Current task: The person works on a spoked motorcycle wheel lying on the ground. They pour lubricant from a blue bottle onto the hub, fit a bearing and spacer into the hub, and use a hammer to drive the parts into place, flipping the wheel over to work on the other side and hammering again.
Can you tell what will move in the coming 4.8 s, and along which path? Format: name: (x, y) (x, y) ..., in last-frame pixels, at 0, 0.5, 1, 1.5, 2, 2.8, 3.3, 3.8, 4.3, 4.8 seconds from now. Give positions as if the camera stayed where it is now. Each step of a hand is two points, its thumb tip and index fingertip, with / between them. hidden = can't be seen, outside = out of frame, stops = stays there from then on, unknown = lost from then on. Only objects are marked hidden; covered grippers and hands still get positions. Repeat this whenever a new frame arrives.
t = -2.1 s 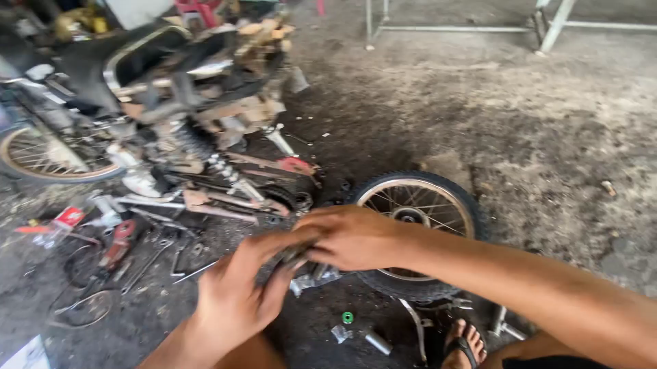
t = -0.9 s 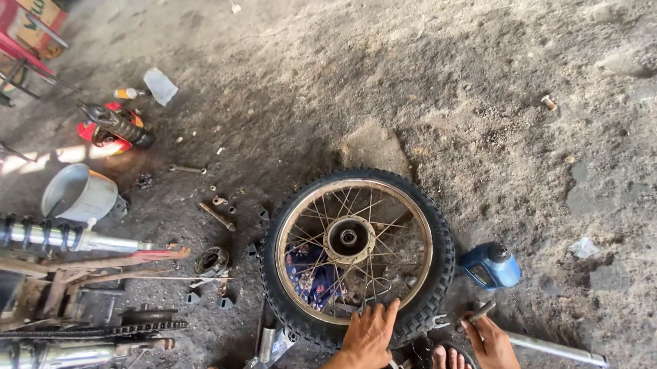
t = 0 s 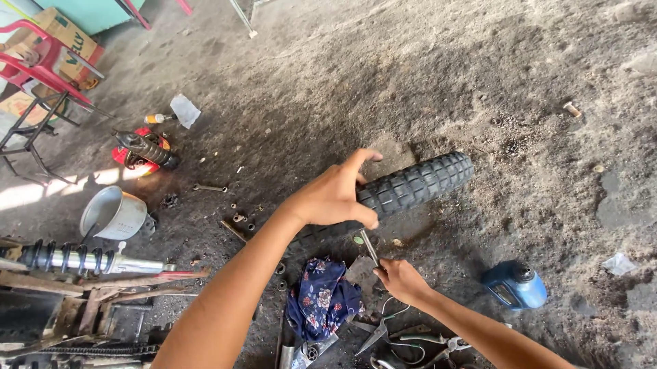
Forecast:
spoked motorcycle wheel: (380, 197) (386, 191) (389, 193) (385, 202) (378, 224) (385, 272) (391, 276) stops
steel axle rod: (370, 248) (374, 245) (383, 247) (382, 253) (394, 284) hidden hidden hidden hidden hidden
left hand: (371, 226)/(378, 156) (375, 220)/(382, 149) (380, 223)/(386, 148) (382, 233)/(389, 156) (399, 269)/(402, 189) (431, 358)/(429, 275) (436, 330)/(437, 289) (447, 339)/(445, 305) (398, 280)/(373, 253) (396, 278)/(376, 251)
right hand: (374, 271)/(383, 271) (378, 266)/(387, 275) (386, 265)/(388, 275) (382, 262)/(377, 269) (390, 275)/(389, 277) (415, 280)/(400, 278) (428, 341)/(403, 318) outside/(399, 353) (395, 306)/(393, 299) (396, 295)/(393, 291)

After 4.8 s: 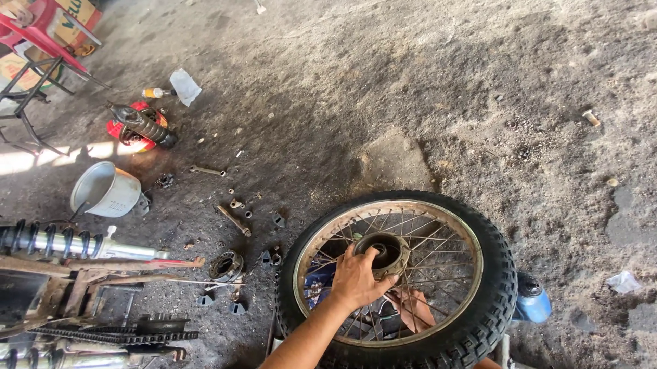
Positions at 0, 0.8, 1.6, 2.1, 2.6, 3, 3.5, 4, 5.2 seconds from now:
spoked motorcycle wheel: (394, 279) (372, 253) (324, 239) (319, 239) (328, 237) (324, 235) (322, 234) (326, 233) (409, 270)
steel axle rod: hidden hidden (351, 248) (344, 243) (343, 241) (338, 237) (337, 238) hidden hidden
left hand: (396, 279)/(375, 249) (346, 255)/(347, 244) (289, 265)/(299, 268) (285, 278)/(295, 275) (280, 283)/(290, 272) (281, 289)/(290, 271) (284, 266)/(292, 235) (290, 274)/(295, 226) (408, 359)/(427, 278)
right hand: (391, 293)/(388, 289) (398, 298)/(407, 296) (369, 260)/(370, 261) (367, 244)/(370, 251) (371, 240)/(363, 239) (364, 237)/(360, 236) (366, 238)/(361, 237) (360, 238)/(364, 239) (383, 258)/(382, 258)

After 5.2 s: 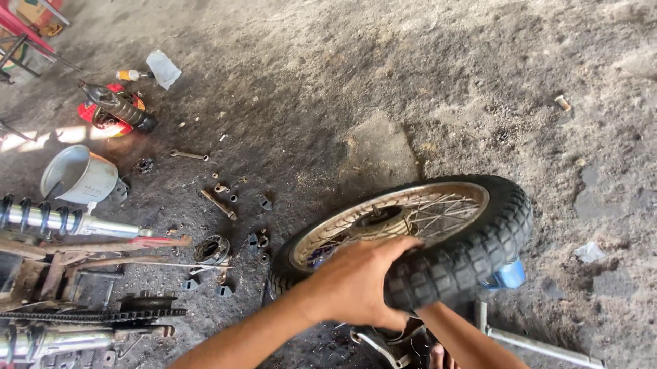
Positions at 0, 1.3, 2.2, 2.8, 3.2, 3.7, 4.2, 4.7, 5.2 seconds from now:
spoked motorcycle wheel: (402, 241) (373, 312) (356, 275) (362, 294) (363, 292) (366, 290) (361, 290) (362, 279) (362, 279)
left hand: (401, 321)/(418, 248) outside/(376, 364) (301, 366)/(344, 319) outside/(345, 368) (352, 279)/(349, 262) (352, 276)/(363, 257) (355, 278)/(366, 240) (353, 274)/(373, 241) (351, 289)/(355, 265)
right hand: (373, 243)/(371, 242) (494, 336)/(471, 328) (441, 299)/(442, 297) (439, 362)/(440, 349) outside/(434, 349) (443, 357)/(453, 351) (450, 354)/(461, 364) outside outside

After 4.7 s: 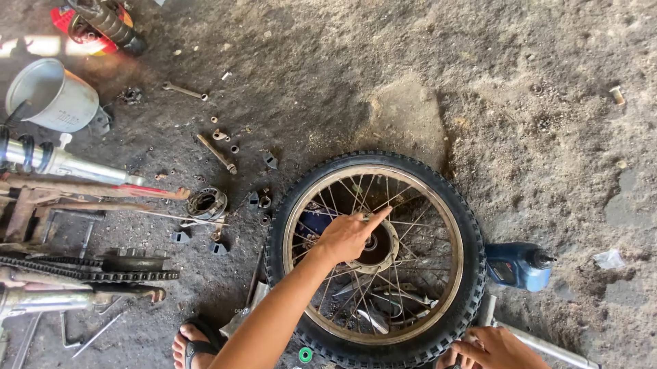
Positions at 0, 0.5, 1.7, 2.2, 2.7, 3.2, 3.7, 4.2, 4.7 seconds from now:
blue oil bottle: (519, 266) (519, 266) (519, 266) (519, 266) (522, 260) (501, 270) (504, 277) (509, 273) (510, 272)
green sealed bearing: (305, 355) (305, 355) hidden (348, 264) (374, 260) (401, 269) (407, 292) (414, 299) (414, 301)
left hand: (360, 236)/(386, 205) (359, 253)/(367, 229) outside/(331, 368) (351, 272)/(349, 260) (375, 275)/(373, 255) (404, 282)/(405, 259) (403, 295)/(408, 260) (407, 299)/(411, 268) (408, 300)/(410, 270)
right hand: (465, 353)/(454, 346) (445, 344)/(442, 336) (488, 306)/(479, 315) (518, 305)/(545, 299) (510, 277)/(548, 271) (502, 297)/(518, 253) (486, 304)/(493, 258) (489, 300)/(483, 263) (498, 300)/(477, 267)

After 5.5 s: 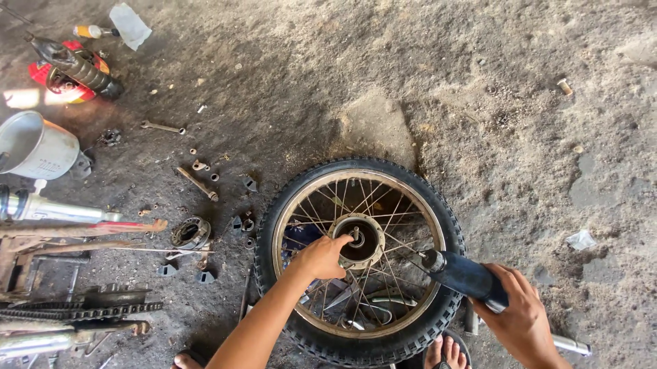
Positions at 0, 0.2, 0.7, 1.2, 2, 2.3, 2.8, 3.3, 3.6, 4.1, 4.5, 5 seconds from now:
blue oil bottle: (467, 279) (467, 282) (460, 288) (459, 292) (459, 293) (459, 292) (472, 275) (476, 268) (473, 263) (470, 258) (479, 242) (532, 259)
green sealed bearing: hidden hidden hidden hidden hidden hidden (401, 310) (404, 304) (399, 300) (392, 291) (384, 276) hidden
left hand: (340, 273)/(349, 236) (337, 272)/(348, 241) (389, 265)/(357, 239) (352, 276)/(346, 239) (325, 234)/(351, 231) (329, 267)/(340, 228) (399, 312)/(389, 268) (397, 305)/(388, 266) (390, 301)/(386, 264) (383, 291)/(384, 260) (376, 276)/(377, 249) (408, 259)/(359, 235)
right hand: (472, 300)/(490, 264) (472, 304)/(489, 270) (466, 309)/(480, 275) (464, 315)/(479, 278) (465, 316)/(480, 281) (467, 313)/(482, 278) (467, 302)/(469, 260) (470, 293)/(451, 256) (466, 286)/(446, 252) (457, 282)/(446, 249) (478, 262)/(498, 233) (529, 270)/(566, 268)

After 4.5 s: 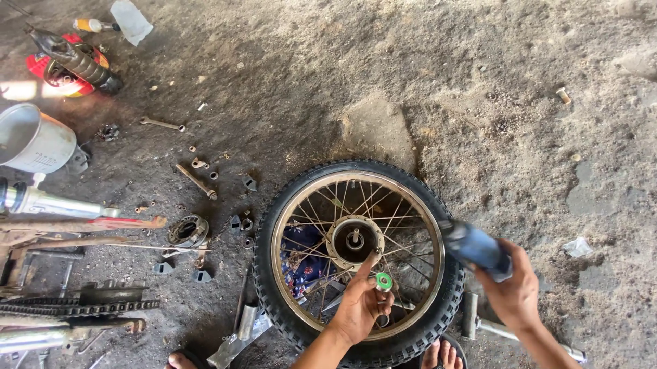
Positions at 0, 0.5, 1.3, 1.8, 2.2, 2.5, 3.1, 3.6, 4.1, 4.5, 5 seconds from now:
blue oil bottle: (477, 249) (529, 268) stops
green sealed bearing: (383, 281) hidden hidden hidden hidden hidden hidden hidden (356, 236) (362, 231) hidden
left hand: (376, 280)/(377, 254) (407, 264)/(359, 240) (404, 255)/(357, 242) (389, 275)/(357, 240) (339, 267)/(347, 237) (327, 243)/(353, 232) (359, 265)/(351, 248) (380, 255)/(366, 242) (359, 244)/(354, 230) (362, 239)/(368, 223) (352, 238)/(353, 238)
right hand: (476, 269)/(497, 241) (526, 279)/(562, 278) (523, 286)/(555, 282) stops

